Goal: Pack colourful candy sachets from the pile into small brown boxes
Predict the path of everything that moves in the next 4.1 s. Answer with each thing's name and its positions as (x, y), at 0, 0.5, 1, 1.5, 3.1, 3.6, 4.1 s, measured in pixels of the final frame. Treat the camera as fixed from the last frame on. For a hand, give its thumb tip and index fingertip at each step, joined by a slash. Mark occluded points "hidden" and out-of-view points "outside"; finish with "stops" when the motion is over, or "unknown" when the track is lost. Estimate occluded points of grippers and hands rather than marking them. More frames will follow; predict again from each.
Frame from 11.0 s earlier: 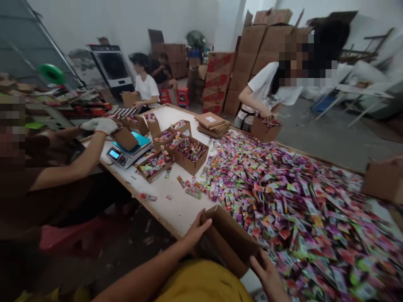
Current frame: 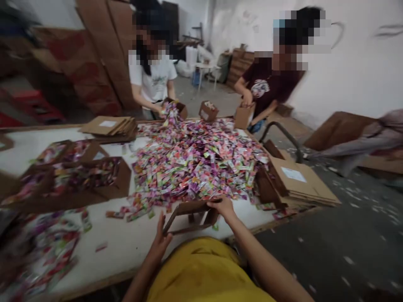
small brown cardboard box: (191, 216) (181, 224) (181, 221) (182, 223) hidden (180, 210) (192, 197)
handful of colourful candy sachets: hidden hidden hidden hidden hidden (176, 204) (190, 191)
left hand: (170, 229)/(162, 212) (168, 240)/(167, 228) unknown
right hand: (203, 203)/(207, 202) (198, 218)/(197, 208) (190, 219)/(190, 218) (188, 229)/(188, 226) unknown

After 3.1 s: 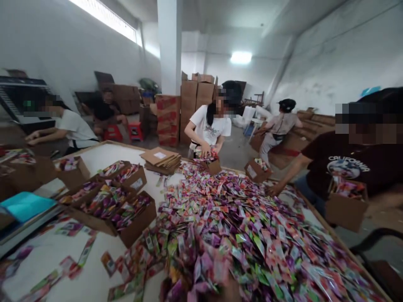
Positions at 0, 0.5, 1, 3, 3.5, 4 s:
handful of colourful candy sachets: hidden outside outside outside (54, 287) (45, 286)

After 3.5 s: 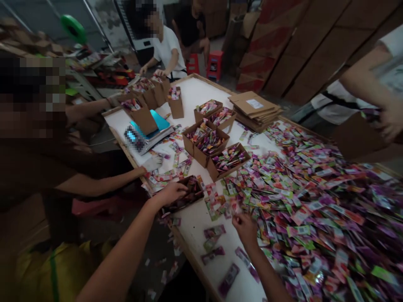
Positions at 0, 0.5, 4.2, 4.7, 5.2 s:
small brown cardboard box: (183, 195) (169, 197) outside stops
handful of colourful candy sachets: (187, 190) (175, 186) outside stops
left hand: (183, 192)/(186, 191) (156, 196)/(158, 188) unknown

